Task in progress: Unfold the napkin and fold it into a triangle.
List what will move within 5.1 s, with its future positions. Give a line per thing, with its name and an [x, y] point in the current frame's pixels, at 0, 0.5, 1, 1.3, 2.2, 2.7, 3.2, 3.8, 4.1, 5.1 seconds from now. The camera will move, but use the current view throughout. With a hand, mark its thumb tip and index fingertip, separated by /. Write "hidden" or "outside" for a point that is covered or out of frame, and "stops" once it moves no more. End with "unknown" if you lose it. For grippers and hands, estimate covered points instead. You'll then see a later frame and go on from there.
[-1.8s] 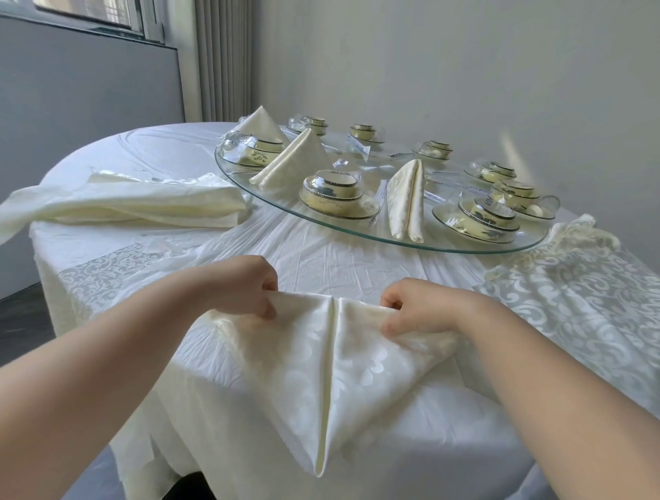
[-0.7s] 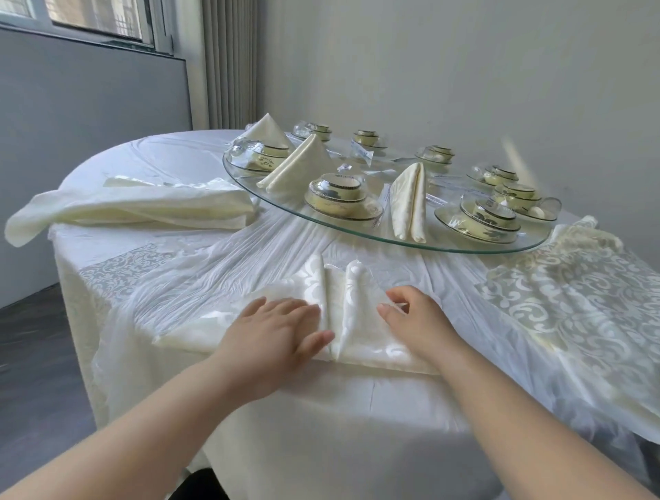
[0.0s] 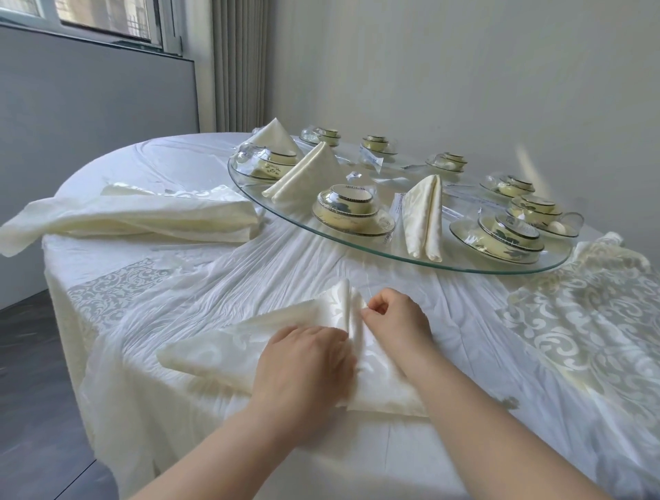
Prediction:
cream patterned cloth napkin: [330, 335] [331, 345] [317, 356] [312, 356] [382, 356] [385, 355] [409, 372] [389, 359] [383, 346] [382, 348]
left hand: [355, 359]/[342, 376] [345, 353]/[352, 372] [209, 348]/[171, 340] [205, 343]/[169, 377] [467, 394]/[460, 379] [481, 411]/[483, 398] [412, 383]/[386, 304] [415, 379]/[404, 320] [419, 365]/[420, 321] [425, 343]/[436, 311]
right hand: [363, 302]/[366, 309] [346, 327]/[335, 326] [338, 340]/[329, 334] [328, 345]/[329, 335] [482, 368]/[463, 347] [466, 382]/[470, 361] [472, 392]/[467, 376] [402, 351]/[396, 312] [438, 371]/[407, 314] [408, 385]/[406, 384]

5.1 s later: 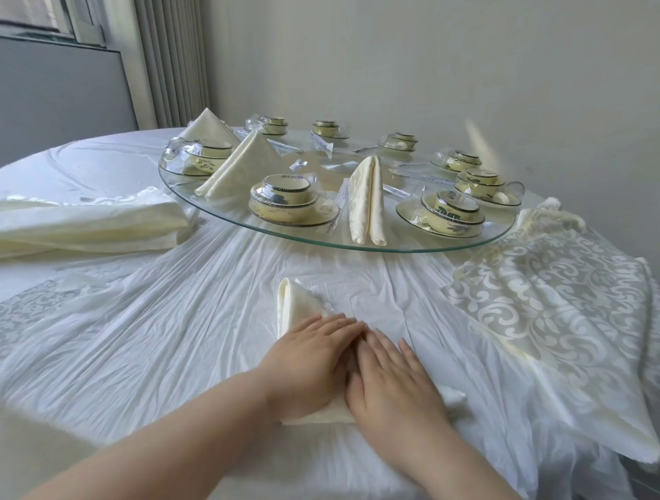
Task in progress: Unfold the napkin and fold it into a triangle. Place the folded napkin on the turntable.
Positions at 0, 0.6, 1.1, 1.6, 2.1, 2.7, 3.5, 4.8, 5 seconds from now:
cream patterned cloth napkin: [322, 345] [350, 373] [324, 356] [359, 327] [363, 321] [363, 320] [371, 300] [383, 189] [371, 191]
round glass turntable: [336, 183] [336, 183] [336, 183] [336, 183] [337, 177] [339, 177] [336, 181] [318, 179] [313, 179]
left hand: [362, 335]/[375, 298] [327, 320]/[324, 283] [304, 302]/[317, 267] [312, 263]/[320, 237] [316, 244]/[317, 227] [276, 230]/[266, 210] [296, 234]/[302, 226] [308, 258]/[324, 225] [299, 260]/[325, 225]
right hand: [349, 381]/[353, 377] [414, 398]/[440, 319] [325, 417]/[316, 367] [406, 361]/[369, 334] [380, 360]/[370, 316] [386, 357]/[369, 319] [406, 318]/[399, 295] [400, 168]/[398, 178] [385, 169]/[389, 175]

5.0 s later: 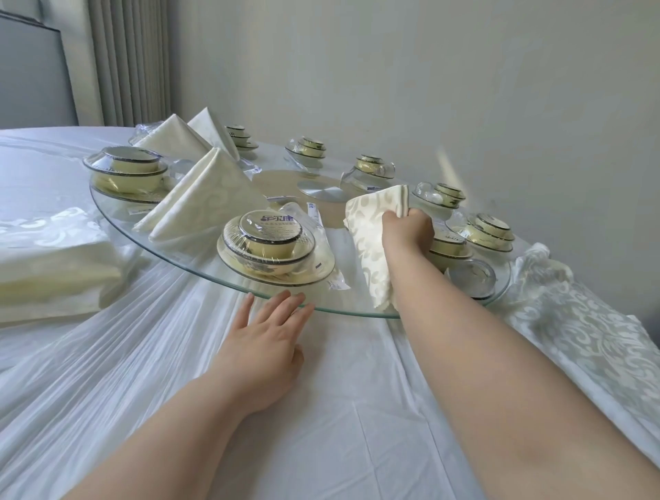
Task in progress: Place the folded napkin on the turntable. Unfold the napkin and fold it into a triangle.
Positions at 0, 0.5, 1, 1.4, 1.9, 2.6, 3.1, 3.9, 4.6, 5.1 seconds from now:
cream patterned cloth napkin: [373, 237] [372, 244] [358, 236] [380, 242] [371, 252] [375, 246] [375, 247] [383, 251] stops
round glass turntable: [299, 212] [298, 212] [312, 214] stops
cream patterned cloth napkin: [588, 335] [588, 335] [588, 335] [588, 335] [588, 335] [588, 335] [588, 335] outside hidden hidden
left hand: [290, 349]/[319, 282] [296, 343]/[320, 283] [298, 344]/[319, 284] [297, 344]/[318, 283] [297, 345]/[319, 284] [298, 345]/[318, 283] [300, 343]/[320, 282] [318, 363]/[285, 351] outside/[497, 488] outside
right hand: [392, 211]/[393, 217] [362, 270]/[394, 261] [358, 267]/[382, 269] [389, 270]/[400, 277] [370, 195]/[389, 212] [392, 196]/[400, 204] [371, 205]/[408, 203] [549, 421]/[545, 422] outside outside

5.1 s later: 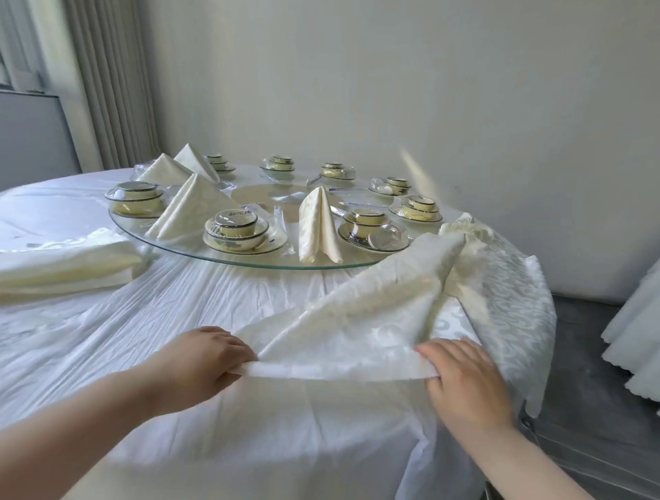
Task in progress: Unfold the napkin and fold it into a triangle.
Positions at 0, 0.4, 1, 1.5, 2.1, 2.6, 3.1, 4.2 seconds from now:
cream patterned cloth napkin: [356, 320] [205, 387] [176, 487] [242, 410] [175, 392] [128, 446] [228, 480] hidden
left hand: [244, 371]/[251, 383] [64, 407]/[73, 410] [153, 332]/[173, 320] [226, 323]/[214, 312] [87, 272]/[77, 276] [293, 451]/[314, 359] [270, 449]/[305, 361] [242, 469]/outside
right hand: [441, 372]/[415, 355] [339, 347]/[333, 361] [318, 373]/[325, 327] [354, 383]/[360, 395] [356, 388]/[353, 380] [355, 412]/[351, 349] [437, 470]/[435, 466] [363, 385]/[335, 336]

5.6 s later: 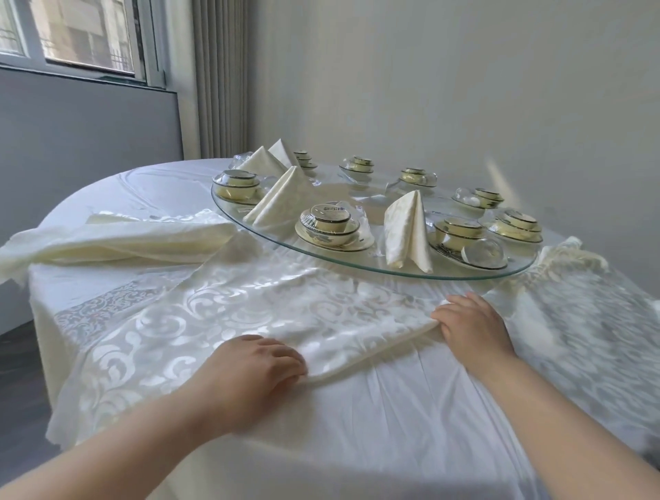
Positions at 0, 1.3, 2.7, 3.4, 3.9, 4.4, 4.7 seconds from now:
cream patterned cloth napkin: [273, 314] [316, 367] [299, 362] [314, 358] [323, 358] [303, 355] [299, 356]
left hand: [298, 382]/[299, 396] [241, 308]/[249, 279] [230, 289]/[225, 273] [309, 390]/[304, 402] [315, 392]/[328, 329] [307, 395]/[326, 328] [318, 448]/[309, 391]
right hand: [456, 344]/[440, 338] [386, 306]/[391, 295] [398, 304]/[389, 289] [334, 370]/[323, 341] [539, 406]/[531, 374] [342, 364]/[322, 338] [342, 364]/[320, 335]

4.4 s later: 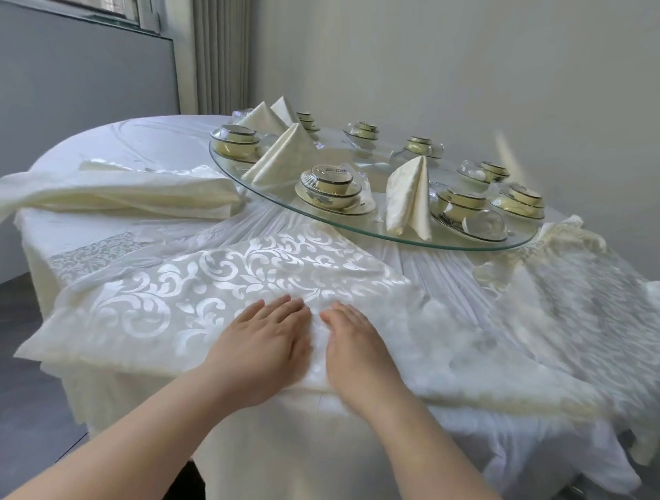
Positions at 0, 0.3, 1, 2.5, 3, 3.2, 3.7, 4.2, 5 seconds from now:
cream patterned cloth napkin: [299, 309] [295, 310] [286, 314] [270, 313] [281, 313] [269, 318] [276, 339] [323, 329] [336, 329]
left hand: [302, 343]/[323, 286] [310, 393]/[303, 343] [92, 370]/[83, 305] outside outside outside outside [278, 220]/[281, 214] [309, 219]/[307, 216]
right hand: [337, 320]/[318, 296] [337, 319]/[316, 293] [329, 318]/[316, 290] [312, 319]/[317, 289] [304, 324]/[307, 320] [292, 378]/[289, 370] [295, 399]/[289, 402] [348, 320]/[345, 296] [350, 339]/[348, 319]

